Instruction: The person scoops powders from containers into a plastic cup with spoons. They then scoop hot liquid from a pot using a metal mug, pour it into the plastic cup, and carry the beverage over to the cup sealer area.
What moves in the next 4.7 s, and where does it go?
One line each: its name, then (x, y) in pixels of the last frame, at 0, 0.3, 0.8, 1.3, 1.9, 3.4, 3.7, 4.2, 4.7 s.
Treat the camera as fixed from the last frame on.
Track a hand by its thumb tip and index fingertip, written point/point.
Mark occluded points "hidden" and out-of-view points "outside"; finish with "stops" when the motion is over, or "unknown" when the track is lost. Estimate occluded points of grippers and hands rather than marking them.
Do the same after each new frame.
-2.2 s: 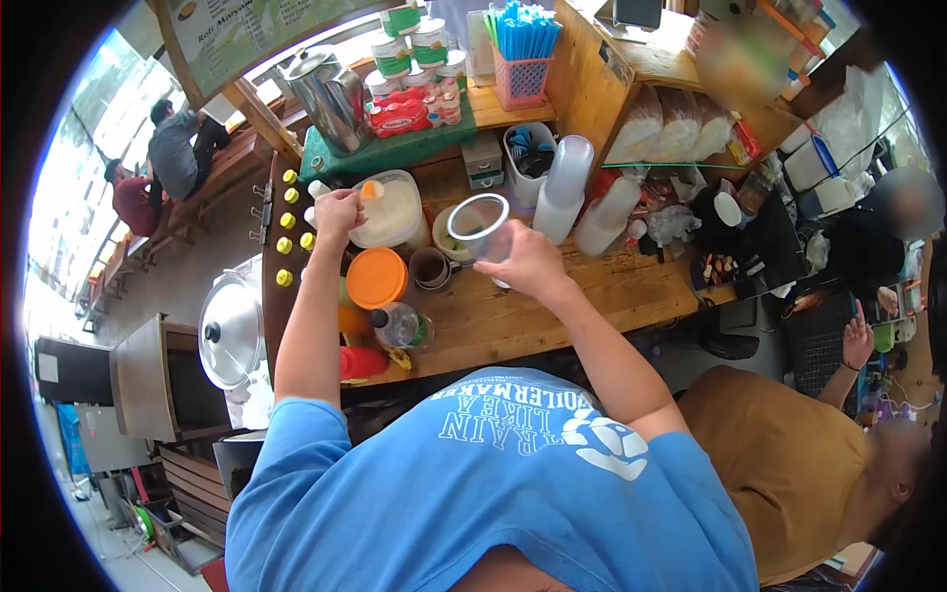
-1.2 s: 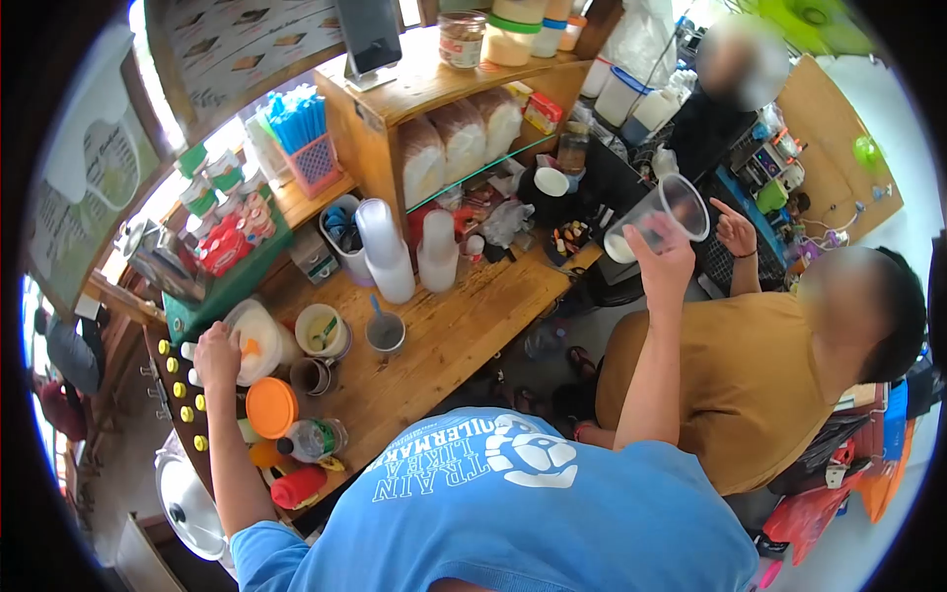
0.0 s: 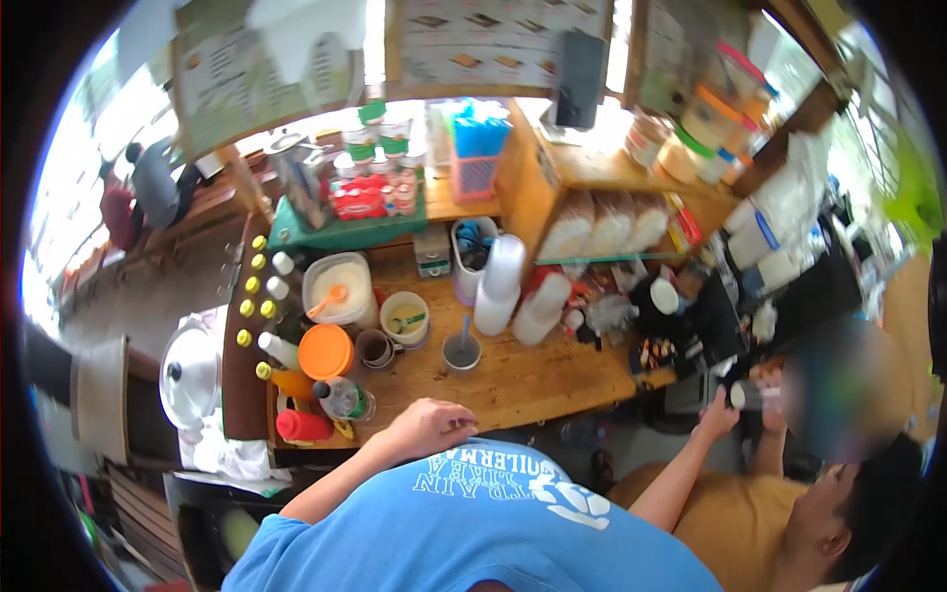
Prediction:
clear plastic cup: (755, 397) (795, 299) stops
tall clear plastic cup: hidden hidden hidden hidden hidden (494, 270) (494, 270) (494, 270) (496, 240)
left hand: (470, 429)/(470, 418) (445, 441)/(444, 436) (425, 425)/(420, 428) (428, 423)/(422, 418) (429, 417)/(420, 415) (429, 412)/(424, 411) stops
right hand: (719, 384)/(721, 391) (597, 364)/(599, 373) (505, 435)/(524, 437) (497, 430)/(508, 439) (491, 432)/(504, 437) (535, 272)/(557, 259) (542, 289)/(566, 270) (504, 263)/(532, 237) (490, 217)/(516, 201)

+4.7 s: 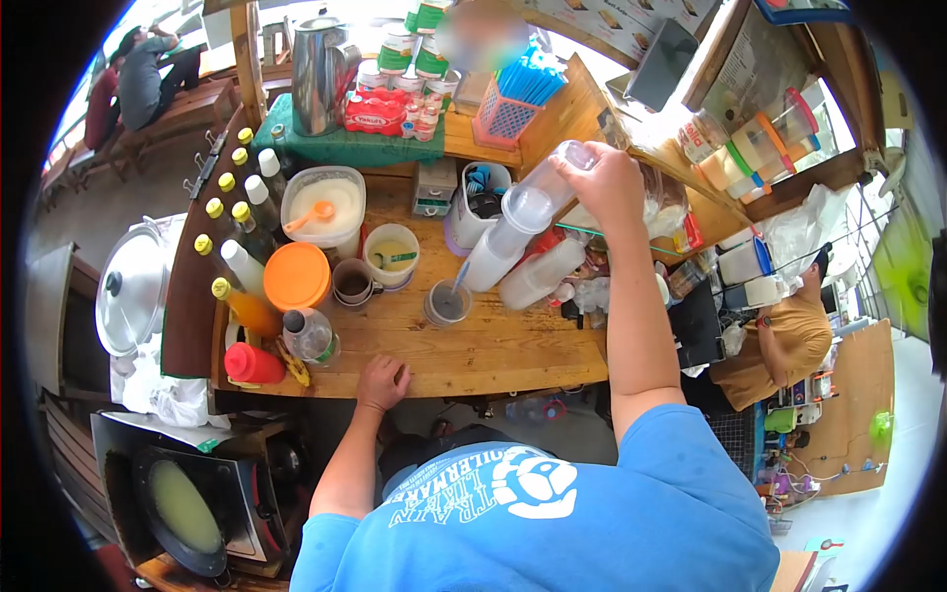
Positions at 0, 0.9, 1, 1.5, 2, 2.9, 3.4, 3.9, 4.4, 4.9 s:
tall clear plastic cup: (549, 185) (522, 153) (486, 145) (442, 98) (424, 115) (466, 168) (427, 338) (430, 337) (454, 343) (454, 343)
left hand: (406, 366)/(402, 362) (548, 263)/(521, 203) (557, 207)/(520, 149) (496, 154)/(448, 106) (470, 174)/(427, 135) (489, 215)/(457, 182) (443, 359)/(420, 334) (424, 359)/(385, 320) (442, 363)/(438, 329) (585, 244)/(563, 199)
right hand: (555, 158)/(580, 152) (619, 188)/(592, 170) (568, 205)/(537, 189) (569, 248)/(590, 242) (581, 238)/(601, 233) (595, 240)/(617, 239) (526, 279)/(555, 264) (532, 271)/(568, 261) (549, 276)/(587, 263) (597, 294)/(641, 231)

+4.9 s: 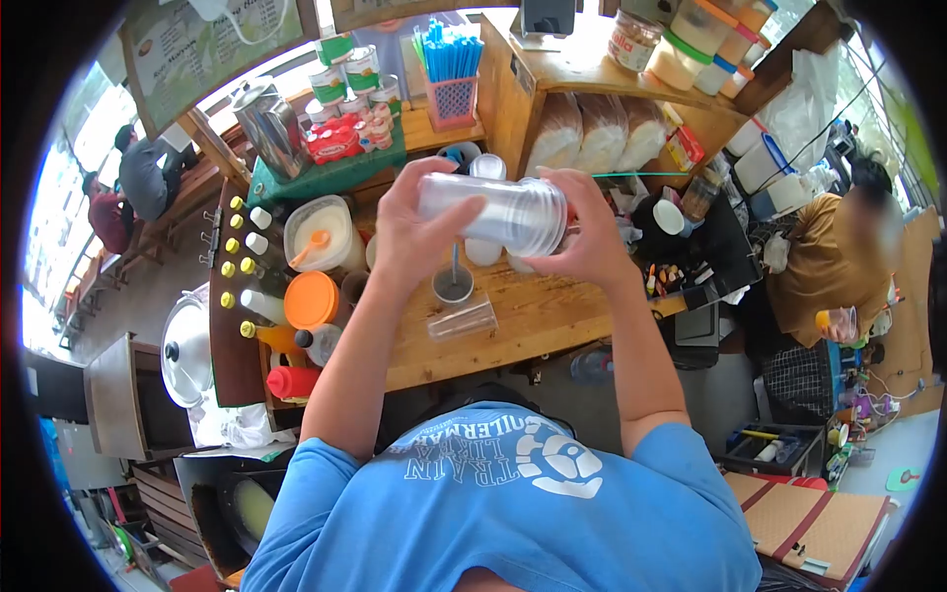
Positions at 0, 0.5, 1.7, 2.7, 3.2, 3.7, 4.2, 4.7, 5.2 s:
tall clear plastic cup: (462, 320) (462, 320) (462, 320) (462, 320) (452, 336) (433, 355) (451, 340) (422, 376) (377, 340)
short stack of clear plastic cups: (491, 212) (390, 212) (410, 154) (542, 220) stops
clear plastic cup: hidden (474, 85) (555, 42) hidden hidden hidden hidden hidden hidden
left hand: (482, 204)/(457, 168) (339, 225)/(357, 213) (362, 176)/(393, 154) (568, 209)/(567, 168) (399, 264)/(401, 248) (300, 239)/(303, 231) (305, 238)/(306, 231) (295, 239)/(297, 237) (290, 245)/(293, 241)
right hand: (532, 245)/(550, 167) (505, 111)/(530, 46) (635, 69)/(541, 69) (525, 286)/(517, 295) (475, 327)/(479, 331) (446, 354)/(458, 356) (455, 357)/(459, 323) (432, 394)/(416, 368) (397, 363)/(371, 331)

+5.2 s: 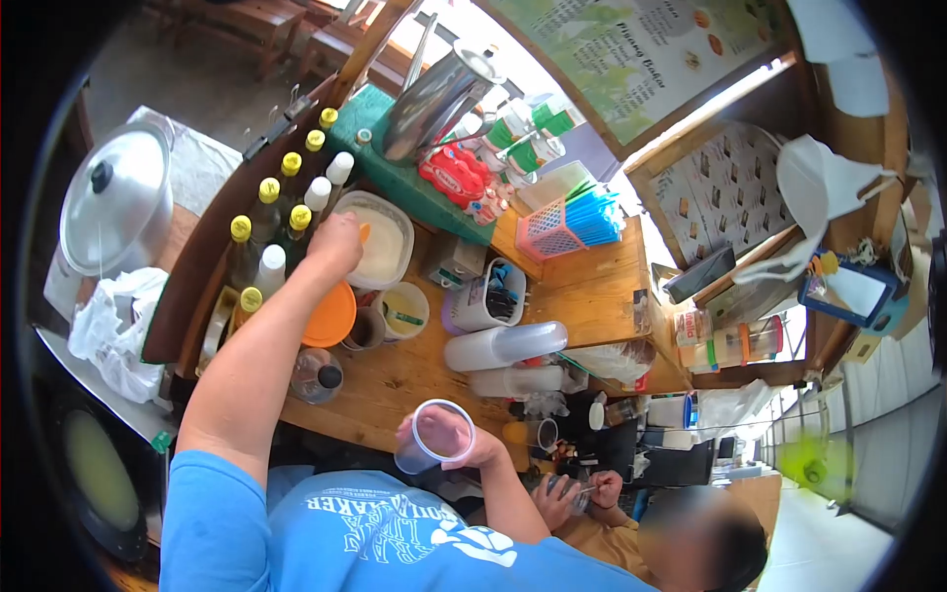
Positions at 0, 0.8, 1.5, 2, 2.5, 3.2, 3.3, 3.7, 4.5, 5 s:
orange plastic scoop: (364, 232) (361, 237) (360, 236) (362, 233) (348, 238) (398, 280) (404, 261) (372, 262) (363, 260) (363, 260)
tall clear plastic cup: (434, 438) (420, 410) (434, 376) (423, 352) (419, 309) (424, 303) (427, 304) (471, 378) (438, 396) (438, 398)
left hand: (348, 232)/(349, 229) (354, 230)/(349, 232) (356, 229)/(352, 231) (359, 223)/(358, 224) (357, 235)/(356, 239) (423, 293)/(428, 289) (432, 283)/(435, 279) (433, 278)/(434, 257) (404, 471)/(403, 463) (373, 449)/(375, 436)
right hand: (443, 467)/(411, 415) (428, 452)/(393, 415) (406, 411)/(405, 364) (397, 378)/(408, 347) (400, 339)/(423, 317) (402, 328)/(425, 304) (405, 332)/(427, 307) (428, 376)/(458, 354) (411, 413)/(443, 394) (448, 489)/(454, 469)

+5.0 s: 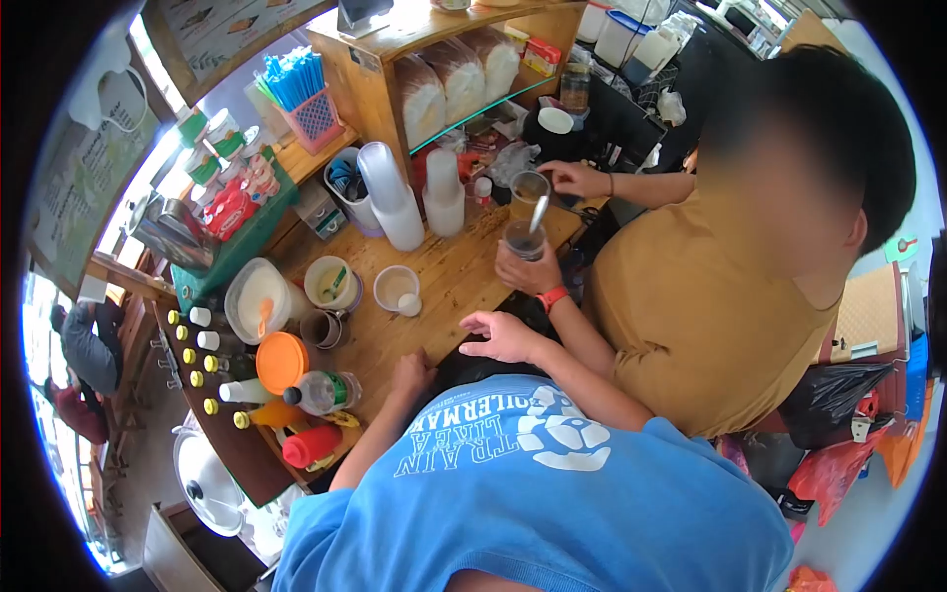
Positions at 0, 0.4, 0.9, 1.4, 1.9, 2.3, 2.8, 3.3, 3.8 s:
square plastic powder container: (617, 37) (617, 37) (617, 37) (617, 37) (617, 37) (617, 37) (617, 29) (637, 17) (661, 8)
blue plastic lid: (626, 21) (626, 21) (626, 21) (626, 21) (626, 21) (626, 21) (627, 17) (642, 5) outside
left hand: (434, 368)/(426, 359) (433, 368)/(423, 358) (435, 370)/(423, 362) (431, 361)/(420, 361) (716, 95)/(712, 80) (624, 17)/(598, 11) (619, 17)/(605, 21) outside outside
right hand: (464, 349)/(464, 323) (539, 417)/(528, 376) (690, 284)/(688, 279) (708, 113)/(698, 113) (720, 124)/(711, 123) (750, 199)/(746, 200) (746, 201)/(740, 205) (739, 195)/(733, 197) (737, 205)/(731, 208)

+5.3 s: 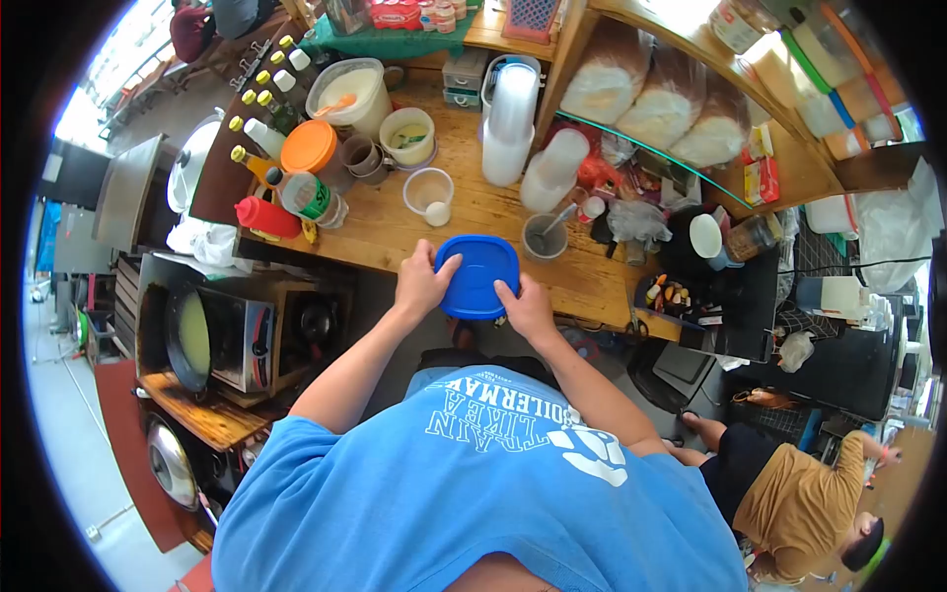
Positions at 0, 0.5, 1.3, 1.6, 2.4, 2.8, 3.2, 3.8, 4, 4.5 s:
square plastic powder container: (475, 284) (479, 274) (486, 276) (486, 266) (488, 252) (484, 248) (486, 254) (472, 252) (468, 252) (456, 253)
blue plastic lid: (476, 275) (481, 266) (488, 266) (487, 258) (376, 233) (389, 232) stops
pink plastic spoon: hidden hidden hidden hidden (514, 264) (503, 262) (495, 254) (487, 266) (472, 258) (419, 199)
left hand: (459, 257)/(436, 260) (464, 236)/(452, 238) (468, 240)/(462, 244) (471, 224)/(461, 230) (350, 228)/(349, 239) (488, 262)/(489, 251) (490, 253)/(495, 242) (484, 251)/(486, 247) (454, 240)/(457, 238) (391, 193)/(398, 190)
right hand: (497, 281)/(506, 281) (499, 258)/(504, 267) (504, 256)/(505, 260) (508, 249)/(506, 259) (521, 260)/(510, 262) (537, 253)/(509, 253) (539, 258)/(513, 258) (522, 240)/(498, 262) (523, 237)/(501, 263) (513, 233)/(490, 262)

